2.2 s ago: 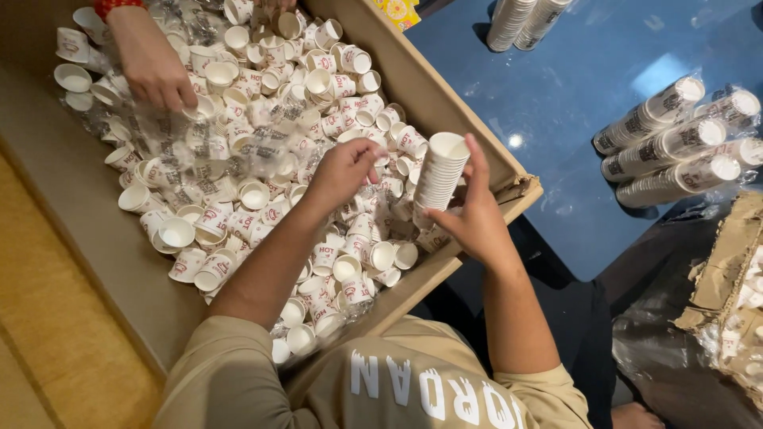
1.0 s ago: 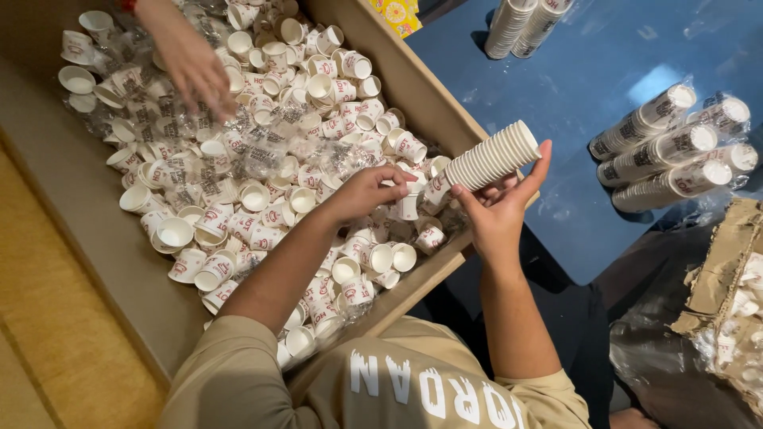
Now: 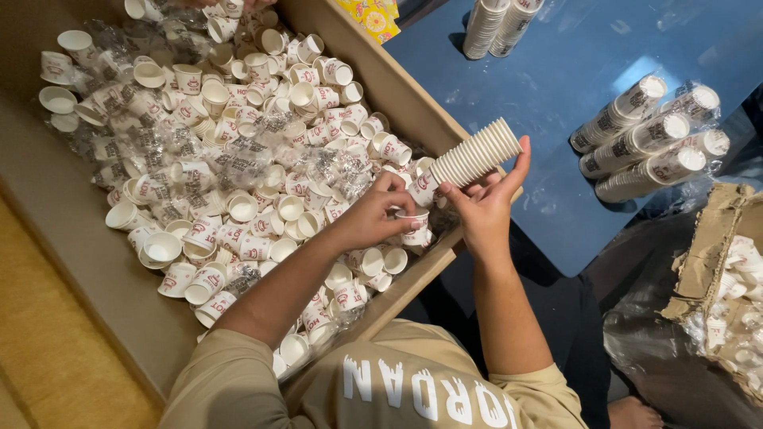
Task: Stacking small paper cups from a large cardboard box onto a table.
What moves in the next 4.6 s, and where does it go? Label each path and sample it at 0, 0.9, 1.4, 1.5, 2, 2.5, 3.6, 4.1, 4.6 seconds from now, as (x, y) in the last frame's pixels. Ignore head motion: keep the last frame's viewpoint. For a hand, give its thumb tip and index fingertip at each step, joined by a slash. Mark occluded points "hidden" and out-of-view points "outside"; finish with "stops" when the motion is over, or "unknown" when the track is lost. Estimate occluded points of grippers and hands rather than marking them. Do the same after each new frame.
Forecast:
tall stack of paper cups: (465, 162) (426, 179) (455, 160) (453, 161) (459, 162) (456, 165) (487, 163) stops
clear plastic sleeve: hidden hidden (362, 181) (362, 181) (365, 175) (354, 170) (395, 203) (406, 216) (404, 224)
left hand: (418, 230)/(407, 219) (370, 176)/(382, 177) (360, 192)/(361, 166) (346, 185)/(365, 162) (374, 168)/(356, 159) (339, 161)/(332, 151) (397, 187)/(389, 163) (411, 218)/(411, 207) (410, 200)/(417, 193)
right hand: (450, 184)/(529, 139) (417, 203)/(476, 138) (441, 192)/(519, 139) (437, 193)/(514, 139) (443, 195)/(522, 140) (443, 196)/(520, 141) (469, 189)/(542, 158) stops

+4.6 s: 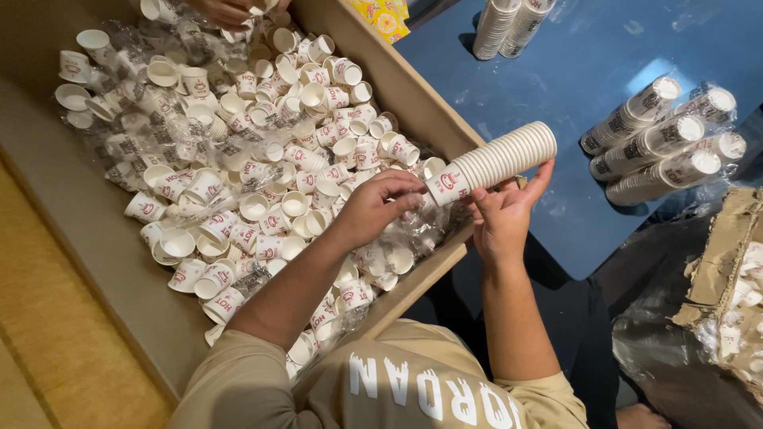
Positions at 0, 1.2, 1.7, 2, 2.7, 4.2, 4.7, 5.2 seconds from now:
tall stack of paper cups: (491, 162) (472, 165) (471, 168) (468, 170) (470, 173) (418, 188) (415, 190) (414, 197)
clear plastic sleeve: (411, 223) (400, 227) (398, 227) (410, 219) (419, 210) (412, 202) stops
left hand: (417, 199)/(425, 192) (410, 192)/(410, 195) (404, 202)/(410, 209) (415, 216)/(426, 210) (423, 210)/(418, 201) (426, 211)/(411, 162) (413, 198)/(410, 165) (402, 196)/(406, 170)
right hand: (478, 188)/(549, 156) (454, 197)/(540, 150) (454, 199)/(538, 151) (451, 202)/(537, 154) (444, 207)/(531, 166) (440, 211)/(465, 174) (443, 211)/(438, 200) (431, 219)/(436, 210)

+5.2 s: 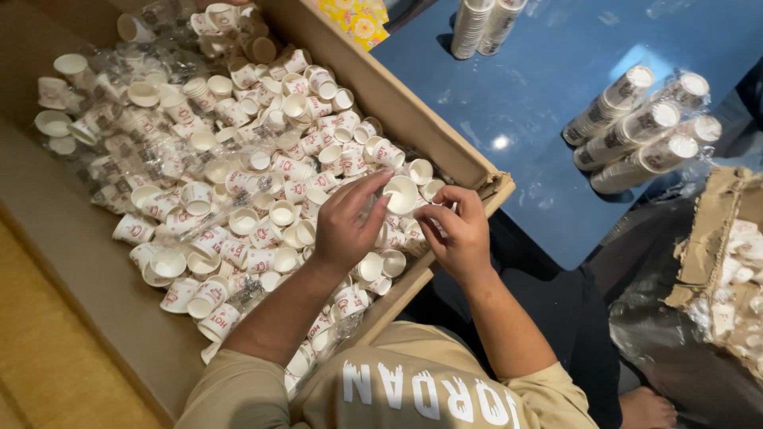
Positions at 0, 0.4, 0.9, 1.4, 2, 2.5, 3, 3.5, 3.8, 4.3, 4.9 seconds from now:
tall stack of paper cups: (398, 198) (438, 217) (444, 214) (379, 245) (391, 255) (402, 255) (354, 235) (426, 232) (756, 241) (688, 169) (683, 157)
clear plastic sleeve: (399, 201) (438, 214) (444, 214) (376, 238) (392, 252) (403, 252) (352, 232) (423, 231) (756, 241) (688, 169) (683, 157)
left hand: (386, 197)/(388, 172) (387, 240)/(386, 218) (430, 244)/(423, 206) (326, 201)/(329, 196) (352, 200)/(371, 197) (383, 212)/(375, 224) (281, 177)/(307, 213) (340, 173)/(358, 170) (340, 171)/(358, 172) (344, 172)/(361, 175) (352, 172)/(367, 175)
right hand: (417, 219)/(421, 210) (449, 218)/(458, 211) (449, 211)/(455, 203) (368, 253)/(369, 219) (379, 224)/(382, 191) (388, 223)/(396, 195) (386, 221)/(383, 192) (397, 242)/(417, 192) (666, 216)/(754, 224) (629, 182)/(661, 187) (592, 179)/(679, 173)

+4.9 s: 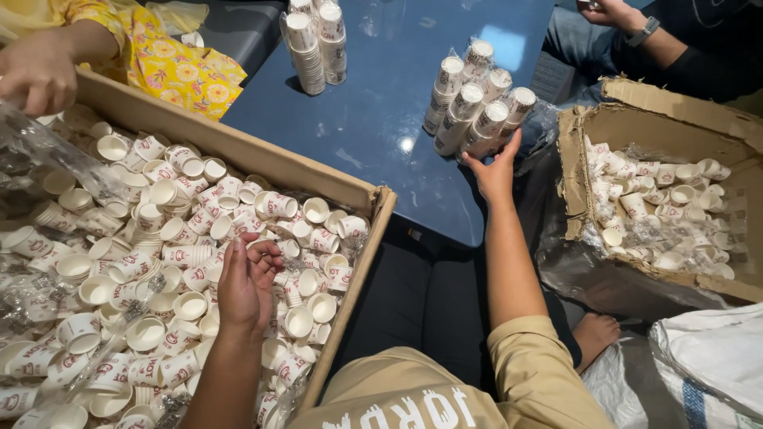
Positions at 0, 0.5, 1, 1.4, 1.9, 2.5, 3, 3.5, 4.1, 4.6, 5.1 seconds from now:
tall stack of paper cups: (511, 116) (483, 113) stops
clear plastic sleeve: (511, 116) (483, 113) stops
short stack of paper cups: hidden hidden (300, 220) (303, 214) (301, 216) (297, 222) (297, 241) (288, 240) (290, 227) (298, 239) (296, 244)
white paper cup with red print: hidden (270, 207) (273, 210) (295, 211) (295, 212) hidden hidden hidden hidden hidden hidden
white paper cup with red print: hidden hidden hidden hidden (271, 228) (281, 218) (292, 246) hidden hidden hidden hidden
left hand: (235, 242)/(254, 237) (268, 231)/(241, 223) (296, 223)/(255, 201) (277, 243)/(254, 208) (284, 249)/(262, 213) (266, 218)/(275, 206) (283, 250)/(295, 254) (281, 239)/(268, 195) (276, 256)/(265, 235) (277, 261)/(270, 241) (279, 276)/(266, 232)
right hand: (465, 154)/(524, 125) (481, 152)/(543, 136) (307, 230)/(303, 172) (304, 230)/(306, 177) (305, 233)/(303, 190) (309, 235)/(293, 206) (310, 256)/(282, 232) (305, 257)/(279, 217) (305, 248)/(286, 212) (324, 252)/(286, 220) (322, 259)/(285, 229)

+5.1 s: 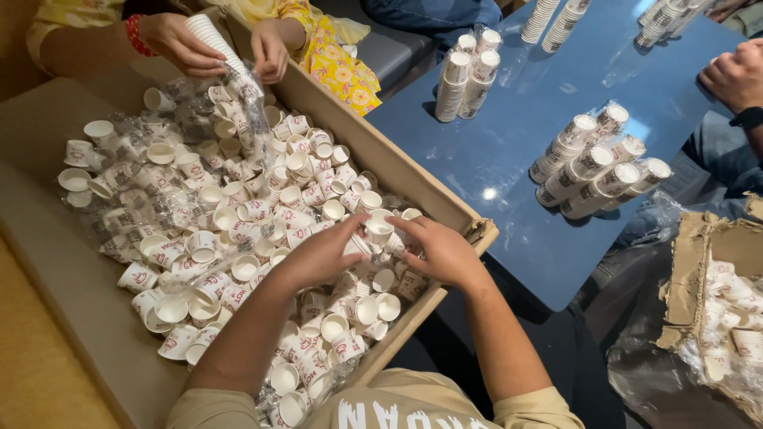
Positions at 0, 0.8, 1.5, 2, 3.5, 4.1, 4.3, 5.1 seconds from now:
short stack of paper cups: (391, 236) (392, 259) (391, 244) (389, 235) (416, 220) (412, 222) stops
left hand: (365, 258)/(368, 216) (371, 225)/(365, 200) (380, 234)/(387, 230) (294, 197)/(280, 193) (357, 240)/(344, 218) (351, 277)/(351, 238) (338, 250)/(341, 230) (333, 240)/(333, 240)
right hand: (407, 259)/(388, 219) (410, 274)/(379, 244) (385, 269)/(387, 207) (384, 254)/(390, 209) (401, 239)/(434, 197) (397, 242)/(425, 195) stops

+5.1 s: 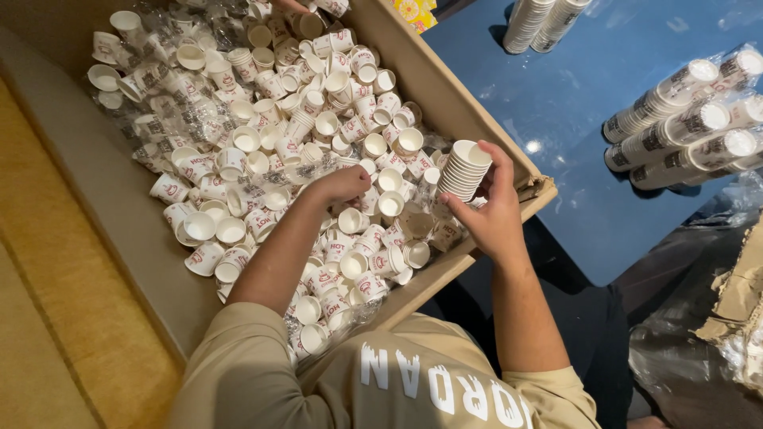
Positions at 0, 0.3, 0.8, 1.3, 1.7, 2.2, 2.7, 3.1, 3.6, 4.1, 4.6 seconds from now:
short stack of paper cups: (461, 176) (459, 175) (441, 190) (434, 198) (439, 192) (444, 186) (429, 190) (424, 189) (422, 192) (441, 183) (434, 184)
white paper cup with red print: (366, 170) (368, 170) (391, 133) (426, 177) hidden hidden hidden hidden hidden hidden hidden
white paper cup with red print: hidden hidden hidden hidden hidden (405, 191) (408, 158) (403, 152) (408, 167) hidden hidden
left hand: (369, 186)/(369, 187) (381, 185)/(367, 194) (389, 143)/(378, 127) (425, 191)/(427, 185) (408, 258)/(396, 240) (414, 207)/(410, 181) (397, 184)/(396, 165) (392, 171)/(390, 166) (412, 174)/(413, 141) (354, 206)/(341, 213) (318, 282)/(301, 283)
right hand: (443, 197)/(482, 144) (441, 197)/(478, 143) (431, 219)/(449, 149) (426, 225)/(433, 167) (427, 221)/(450, 158) (432, 214)/(459, 153) (430, 219)/(435, 162) (428, 222)/(431, 162) (422, 226)/(438, 162) (427, 211)/(454, 146) (421, 213)/(444, 148)

